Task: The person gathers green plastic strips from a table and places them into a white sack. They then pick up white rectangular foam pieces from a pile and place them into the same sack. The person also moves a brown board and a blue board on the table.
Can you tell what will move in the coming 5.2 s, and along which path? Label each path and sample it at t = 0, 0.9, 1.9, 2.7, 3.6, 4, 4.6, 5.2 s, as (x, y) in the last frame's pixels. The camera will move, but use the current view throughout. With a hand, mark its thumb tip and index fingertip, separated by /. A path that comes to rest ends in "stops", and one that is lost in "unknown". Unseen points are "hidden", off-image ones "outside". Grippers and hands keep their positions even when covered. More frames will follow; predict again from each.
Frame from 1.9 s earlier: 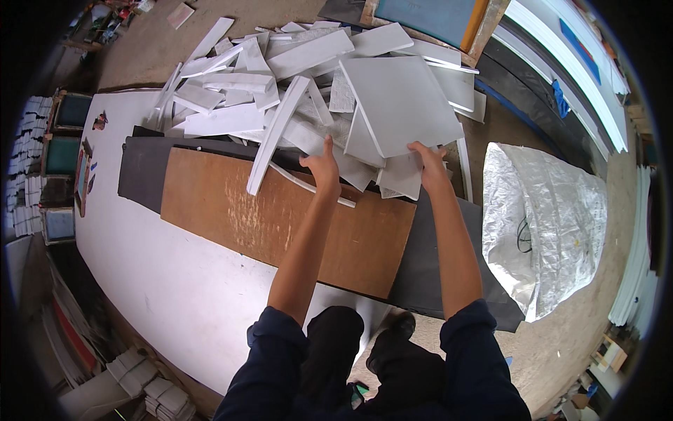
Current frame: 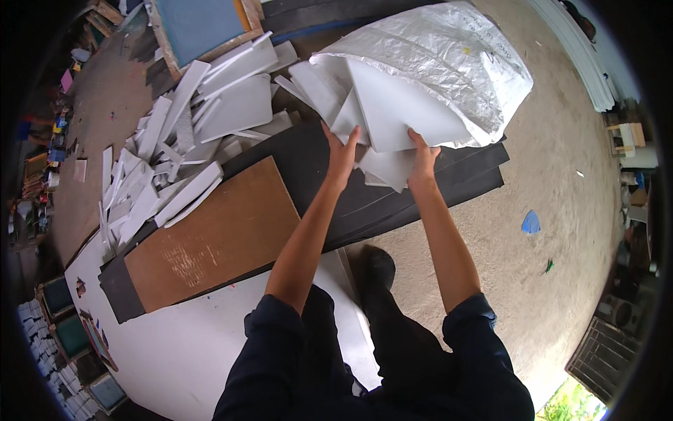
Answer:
white woven sack: (442, 63) (445, 93) (432, 108) (422, 89) stops
stack of wide white foam pieces: (379, 116) (382, 122) (395, 134) hidden hidden hidden hidden hidden
bundle of long white foam strips: hidden hidden hidden (185, 198) (175, 197) (188, 130) (158, 165) (340, 183)
left hand: (363, 130)/(333, 122) (399, 128)/(371, 130) (377, 130)/(372, 133) (256, 201)/(243, 191) (153, 202)/(161, 208) (159, 189)/(174, 208) (190, 201)/(183, 197) (261, 136)/(265, 125)
right hand: (409, 130)/(425, 137) (483, 186)/(488, 177) (465, 189)/(469, 185) (332, 188)/(341, 186) (213, 188)/(207, 173) (234, 147)/(244, 129) (185, 177)/(200, 169) (350, 233)/(371, 212)

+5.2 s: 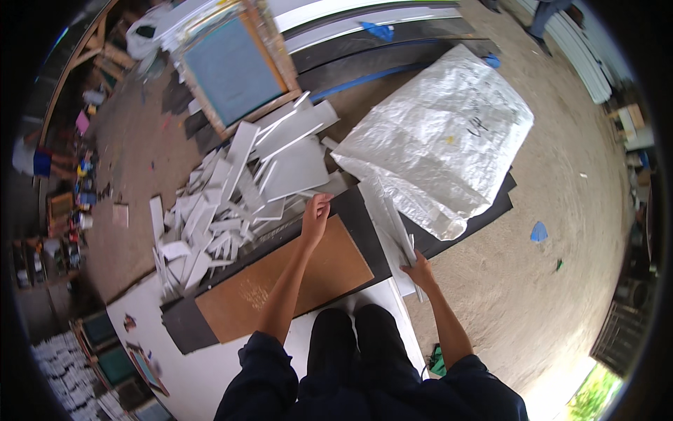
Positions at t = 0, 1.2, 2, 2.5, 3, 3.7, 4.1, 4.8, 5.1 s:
brown wooden board: (282, 280) (282, 280) (282, 280) (287, 282) (267, 304) (252, 293) (217, 309) (220, 307) (226, 303)
bundle of long white foam strips: (389, 234) (425, 213) hidden hidden hidden hidden hidden hidden hidden
left hand: (327, 205)/(328, 196) (352, 168)/(374, 166) (273, 300)/(255, 303) (266, 317)/(265, 328) (223, 326)/(222, 333) (213, 320)/(211, 327) (205, 341)/(207, 339) (242, 309)/(222, 320) (274, 289)/(250, 295)
right hand: (398, 267)/(411, 248) (441, 199)/(443, 196) (360, 258)/(363, 238) (367, 229)/(376, 227) (358, 241)/(364, 231) (342, 232)/(347, 215) (271, 264)/(269, 249) (282, 277)/(273, 261) (312, 257)/(306, 248)

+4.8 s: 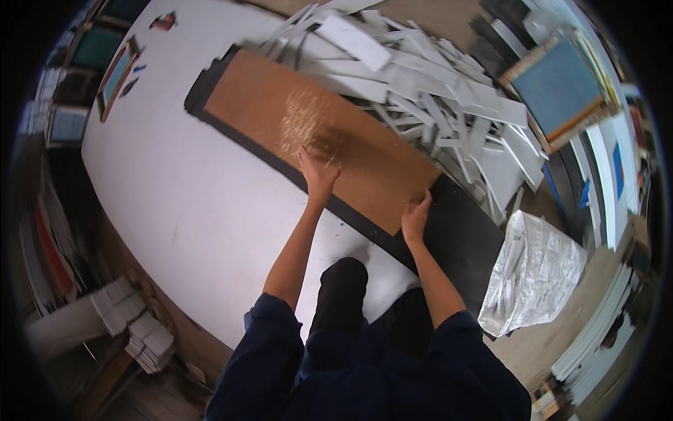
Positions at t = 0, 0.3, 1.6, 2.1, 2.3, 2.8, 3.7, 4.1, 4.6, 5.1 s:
white woven sack: (533, 274) (533, 274) (533, 274) (533, 274) (533, 274) (533, 274) (533, 274) (533, 274) (538, 283) (543, 285)
brown wooden board: (321, 137) (336, 145) stops
bunch of mixed white foam offcuts: (473, 153) (473, 153) (476, 147) (475, 139) (477, 139) (488, 143) (544, 234) (489, 251) (495, 256) (516, 266)
narrow patterned white foam strip: hidden hidden hidden hidden hidden hidden hidden hidden (456, 203) (484, 229)
left hand: (340, 169)/(302, 147) (396, 203)/(371, 175) (426, 119)/(385, 127) (461, 133)/(433, 131) (469, 143)/(430, 137) (476, 151)/(455, 141) (510, 252)/(507, 235) (462, 264)/(457, 254) (466, 270)/(460, 254) (495, 283)/(490, 266)
right hand: (409, 203)/(426, 189) (441, 225)/(446, 215) (494, 186)/(503, 195) (474, 166)/(479, 166) (477, 163)/(478, 169) (488, 156)/(496, 174) (522, 263)/(527, 269) (470, 273)/(476, 280) (511, 304)/(518, 306) (519, 314)/(523, 311)

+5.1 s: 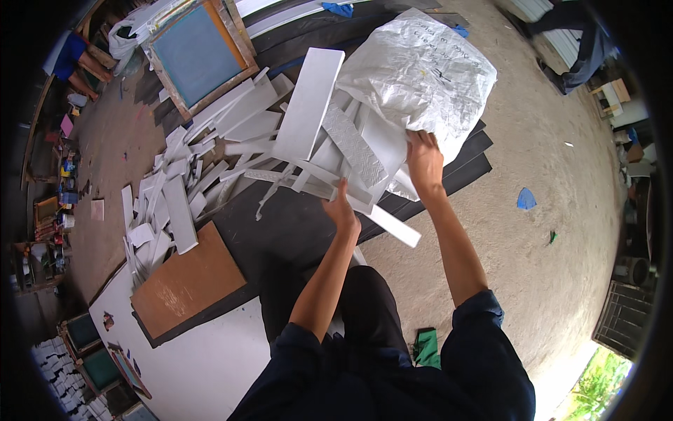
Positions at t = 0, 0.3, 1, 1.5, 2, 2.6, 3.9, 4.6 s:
white woven sack: (421, 84) (432, 95) (396, 104) (401, 109) stops
bunch of mixed white foam offcuts: (334, 142) (342, 132) (310, 165) (317, 150) (317, 150) hidden hidden hidden
narrow patterned white foam strip: (284, 179) (315, 163) (313, 160) (312, 159) (312, 159) (312, 159) (301, 197) (342, 156)
left hand: (348, 179)/(333, 177) (392, 172)/(388, 169) (312, 171)/(280, 172) (364, 162)/(369, 155) (259, 226)/(254, 215) (244, 188)/(224, 177) (281, 179)/(283, 173) (330, 160)/(336, 163)
right hand: (414, 143)/(412, 135) (403, 158)/(402, 151) (392, 169)/(388, 159) (390, 175)/(387, 164) (349, 180)/(350, 154) (291, 171)/(286, 141) (341, 167)/(336, 142) (361, 185)/(355, 154)

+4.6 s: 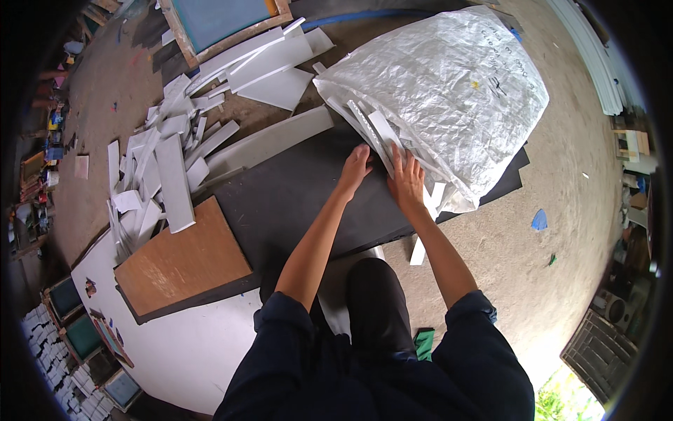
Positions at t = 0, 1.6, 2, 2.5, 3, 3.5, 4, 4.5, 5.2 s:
stack of flat white foam panels: (268, 65) (268, 65) (268, 65) (268, 65) (268, 65) (268, 65) (262, 64) (255, 75) (243, 97)
left hand: (364, 145)/(365, 146) (358, 176)/(349, 163) (393, 160)/(388, 145) (317, 189)/(314, 176) (226, 150)/(228, 145) (248, 102)/(242, 113) (247, 89)/(248, 96) (239, 96)/(232, 106) (243, 106)/(236, 119)
right hand: (391, 176)/(394, 143) (410, 226)/(440, 224) (413, 174)/(432, 164) (371, 216)/(376, 190) (352, 99)/(342, 86) (301, 68)/(314, 49) (287, 48)/(289, 29) (280, 77)/(275, 54) (259, 83)/(270, 63)

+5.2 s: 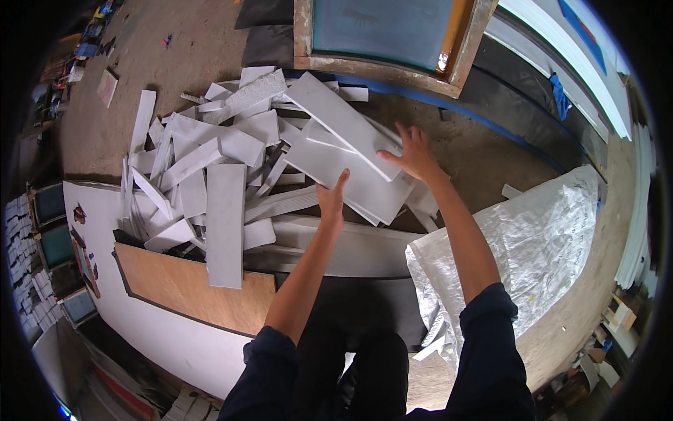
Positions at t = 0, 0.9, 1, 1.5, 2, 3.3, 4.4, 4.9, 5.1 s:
white woven sack: (515, 253) (515, 253) (515, 253) (515, 253) (515, 253) (525, 263) (500, 229) (593, 244) (642, 249)
stack of flat white foam panels: (352, 158) (327, 186) (326, 203) (439, 328) (427, 341) (447, 311) (424, 302) hidden hidden
left hand: (347, 172)/(328, 168) (289, 199)/(304, 178) (289, 220)/(299, 191) (412, 335)/(416, 298) (414, 267)/(431, 263) (468, 309)/(468, 307) (416, 241)/(402, 228) unknown
right hand: (380, 156)/(400, 127) (359, 233)/(371, 162) (361, 263)/(383, 183) (438, 387)/(480, 336) (428, 379)/(456, 345) (467, 329)/(471, 317) (457, 345)/(449, 340) (593, 373)/(592, 360) unknown

